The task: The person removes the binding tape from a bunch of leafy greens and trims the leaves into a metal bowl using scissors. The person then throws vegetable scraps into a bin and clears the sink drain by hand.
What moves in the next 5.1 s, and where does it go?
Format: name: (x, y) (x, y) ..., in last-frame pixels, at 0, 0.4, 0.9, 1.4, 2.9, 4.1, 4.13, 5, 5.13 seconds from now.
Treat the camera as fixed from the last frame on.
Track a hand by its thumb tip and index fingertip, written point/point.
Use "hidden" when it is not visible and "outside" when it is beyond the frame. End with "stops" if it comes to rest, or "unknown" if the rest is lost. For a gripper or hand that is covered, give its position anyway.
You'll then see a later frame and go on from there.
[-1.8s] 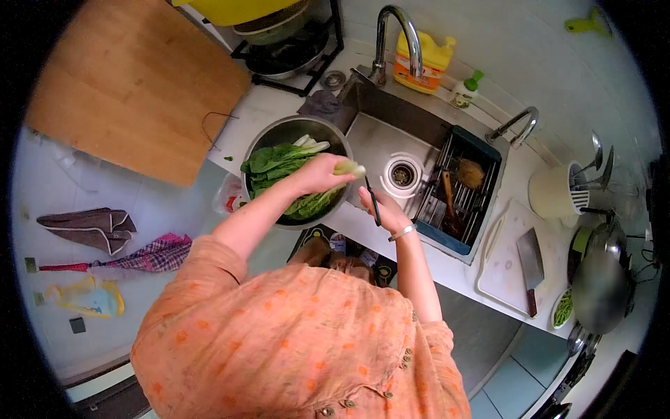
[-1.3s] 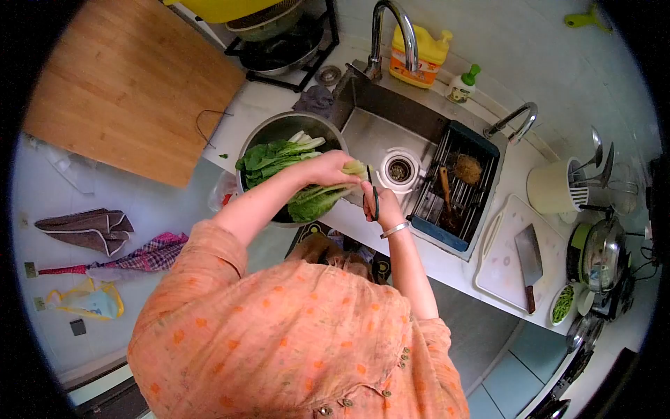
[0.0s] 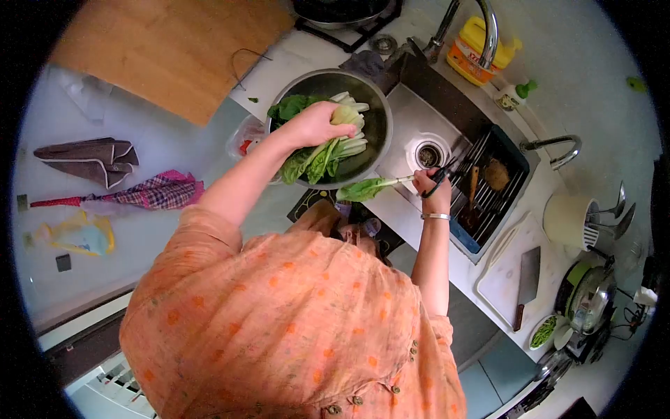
black-handled scissors: (438, 176) (402, 132) (383, 150) (380, 147) (389, 178) (398, 178) (401, 178) (415, 174) (416, 180)
bunch of leafy greens: (322, 145) (308, 145) (325, 179) (321, 159) hidden hidden hidden hidden hidden
left hand: (352, 133)/(352, 127) (344, 135)/(342, 125) (338, 171)/(342, 164) (345, 174)/(354, 148) (375, 160)/(368, 150) (393, 159)/(385, 156) (394, 158)/(386, 155) (393, 163)/(388, 156) (382, 167)/(378, 154)
right hand: (416, 172)/(429, 173) (376, 123)/(390, 124) (376, 157)/(384, 151) (371, 155)/(380, 149) (378, 164)/(386, 184) (389, 169)/(389, 184) (394, 167)/(391, 183) (423, 153)/(406, 179) (417, 159)/(402, 182)

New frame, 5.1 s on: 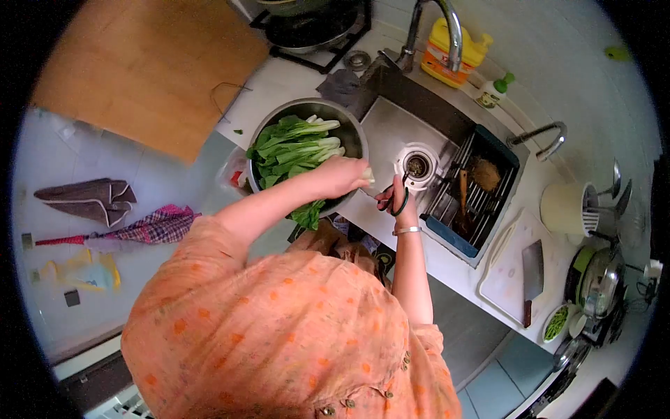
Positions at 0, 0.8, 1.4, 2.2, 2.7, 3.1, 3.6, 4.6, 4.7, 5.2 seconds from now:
black-handled scissors: (400, 194) (355, 202) (357, 197) (394, 180) (395, 184) (412, 185) (417, 200) (353, 196) (351, 196) (363, 184)
bunch of leafy greens: (327, 194) (312, 192) (307, 193) hidden hidden hidden hidden hidden hidden hidden
bunch of leafy greens: hidden hidden (289, 138) (325, 163) (344, 173) (357, 170) (318, 148) hidden hidden hidden
bunch of leafy greens: hidden hidden hidden hidden hidden hidden hidden (306, 142) (306, 142) (304, 127)
left hand: (364, 186)/(359, 173) (332, 184)/(331, 167) (313, 143)/(309, 128) (361, 151)/(362, 133) (383, 169)/(379, 161) (396, 168)/(393, 162) (347, 148)/(345, 139) (331, 159)/(331, 154) (331, 160)/(331, 152) (322, 131)/(329, 123)
right hand: (398, 173)/(386, 198) (345, 189)/(343, 198) (348, 196)/(361, 194) (379, 169)/(383, 179) (378, 175)/(392, 176) (396, 175)/(408, 196) (403, 194)/(413, 201) (341, 198)/(360, 189) (340, 196)/(360, 186) (350, 180)/(369, 176)

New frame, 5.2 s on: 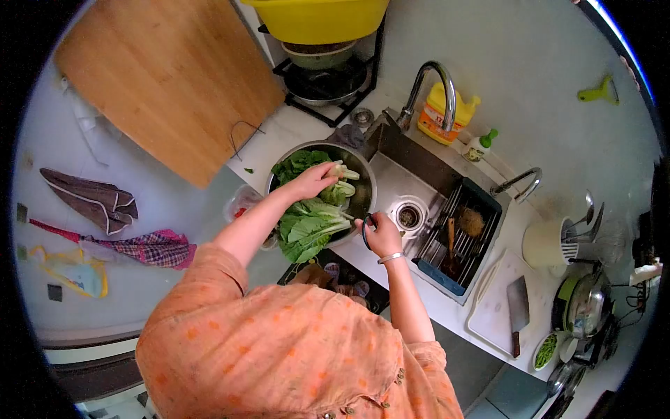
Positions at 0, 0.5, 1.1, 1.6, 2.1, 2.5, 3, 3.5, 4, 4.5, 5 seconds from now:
black-handled scissors: (367, 226) (401, 197) (420, 222) (412, 242) (408, 238) (387, 190) (395, 176) (364, 175) (254, 175) (238, 187) (377, 202)
bunch of leafy greens: (319, 173) (352, 184) (364, 202) (316, 225) hidden hidden hidden hidden hidden hidden hidden
bunch of leafy greens: hidden hidden hidden hidden (316, 174) (324, 167) (322, 174) (304, 172) (205, 198) (193, 220) (318, 197)
left hand: (335, 178)/(341, 171) (391, 174)/(383, 179) (413, 204)/(404, 203) (335, 217)/(345, 199) (338, 190)/(340, 183) (345, 171)/(346, 162) (345, 178)/(347, 169) (329, 191)/(346, 160) (214, 170)/(213, 162) (200, 193)/(197, 189) (351, 181)/(353, 183)
right hand: (357, 222)/(372, 220) (391, 185)/(402, 188) (418, 211)/(409, 221) (407, 233)/(402, 240) (401, 225)/(400, 232) (368, 186)/(381, 181) (387, 173)/(391, 171) (348, 171)/(351, 172) (244, 182)/(248, 182) (234, 198)/(241, 200) (365, 195)/(363, 197)

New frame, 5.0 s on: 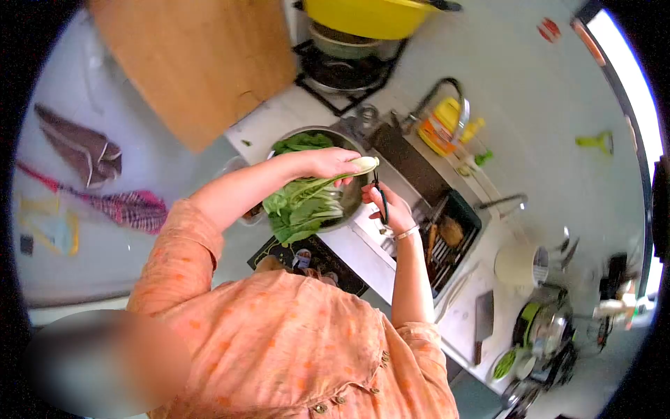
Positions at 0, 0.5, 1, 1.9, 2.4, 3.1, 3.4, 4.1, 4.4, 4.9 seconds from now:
black-handled scissors: (380, 197) (422, 234) (418, 241) (416, 238) (428, 247) (374, 218) (362, 214) (386, 218) (389, 204) (393, 219)
bunch of leafy greens: (325, 181) (380, 208) (383, 208) (374, 199) (353, 158) (305, 185) hidden hidden hidden hidden
bunch of leafy greens: hidden hidden hidden hidden hidden hidden hidden (332, 145) (349, 173) (355, 198)
left hand: (360, 172)/(360, 174) (418, 217)/(406, 217) (421, 216)/(408, 219) (408, 220)/(395, 219) (387, 176)/(380, 158) (315, 185)/(313, 184) (321, 192)/(320, 191) (364, 147)/(360, 146) (385, 174)/(378, 179) (392, 202)/(384, 199)
right hand: (372, 188)/(366, 190) (417, 218)/(406, 230) (409, 233)/(409, 236) (418, 225)/(406, 246) (427, 231)/(409, 242) (364, 211)/(372, 218) (355, 211)/(360, 217) (373, 208)/(384, 220) (385, 188)/(372, 200) (391, 201)/(382, 224)

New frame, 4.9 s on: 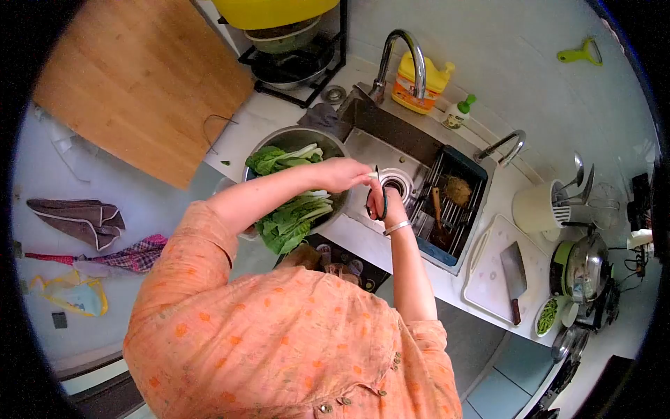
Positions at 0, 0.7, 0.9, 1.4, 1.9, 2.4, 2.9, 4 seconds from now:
black-handled scissors: (378, 196) (379, 214) (380, 214) (385, 218) (372, 214) (368, 215) (348, 213) (346, 212)
bunch of leafy greens: (330, 186) (299, 217) (296, 219) hidden hidden hidden hidden hidden
left hand: (369, 179)/(362, 179) (319, 212)/(322, 193) (309, 177)/(309, 176) (306, 159)/(307, 149) (308, 174)/(306, 170) (304, 181)/(306, 176) (310, 172)/(311, 172) (304, 176)/(309, 163)
right hand: (369, 178)/(369, 205) (366, 201)/(367, 217) (364, 213)/(375, 216) (372, 218)/(384, 222) (360, 214)/(371, 218) (356, 216)/(367, 219) (338, 210)/(340, 217) (336, 211)/(339, 217)

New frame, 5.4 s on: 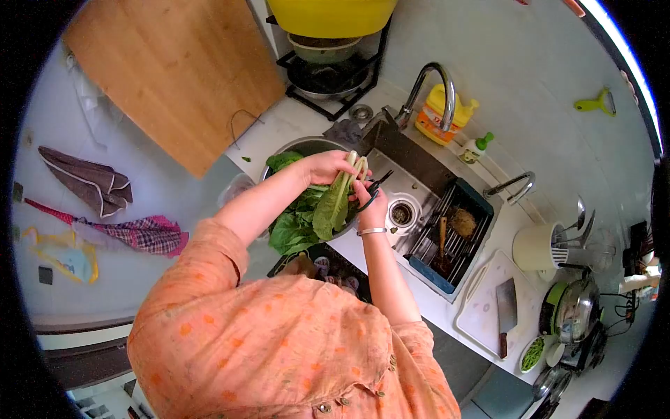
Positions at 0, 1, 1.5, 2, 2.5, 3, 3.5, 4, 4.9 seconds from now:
black-handled scissors: (373, 191) (381, 205) (404, 215) (407, 223) (421, 234) (392, 233) (395, 237) (386, 207) (410, 223)
bunch of leafy greens: (335, 197) (335, 200) (356, 205) (365, 214) (351, 187) (314, 204) hidden hidden hidden
bunch of leafy greens: (285, 160) (285, 160) (285, 160) (285, 160) (285, 160) (285, 160) (309, 160) (335, 148) (330, 189)
left hand: (358, 171)/(369, 169) (367, 186)/(366, 186) (392, 203)/(386, 203) (400, 220)/(392, 218) (389, 192)/(383, 187) (332, 212)/(343, 185) (328, 173)/(324, 163) (362, 155)/(358, 160) (340, 196)/(346, 190)
right hand: (356, 182)/(357, 183) (371, 193)/(366, 204) (401, 200)/(394, 223) (392, 217)/(405, 219) (424, 214)/(408, 233) (386, 218)/(380, 234) (381, 238)/(397, 243) (376, 195)/(372, 202) (418, 207)/(401, 224)

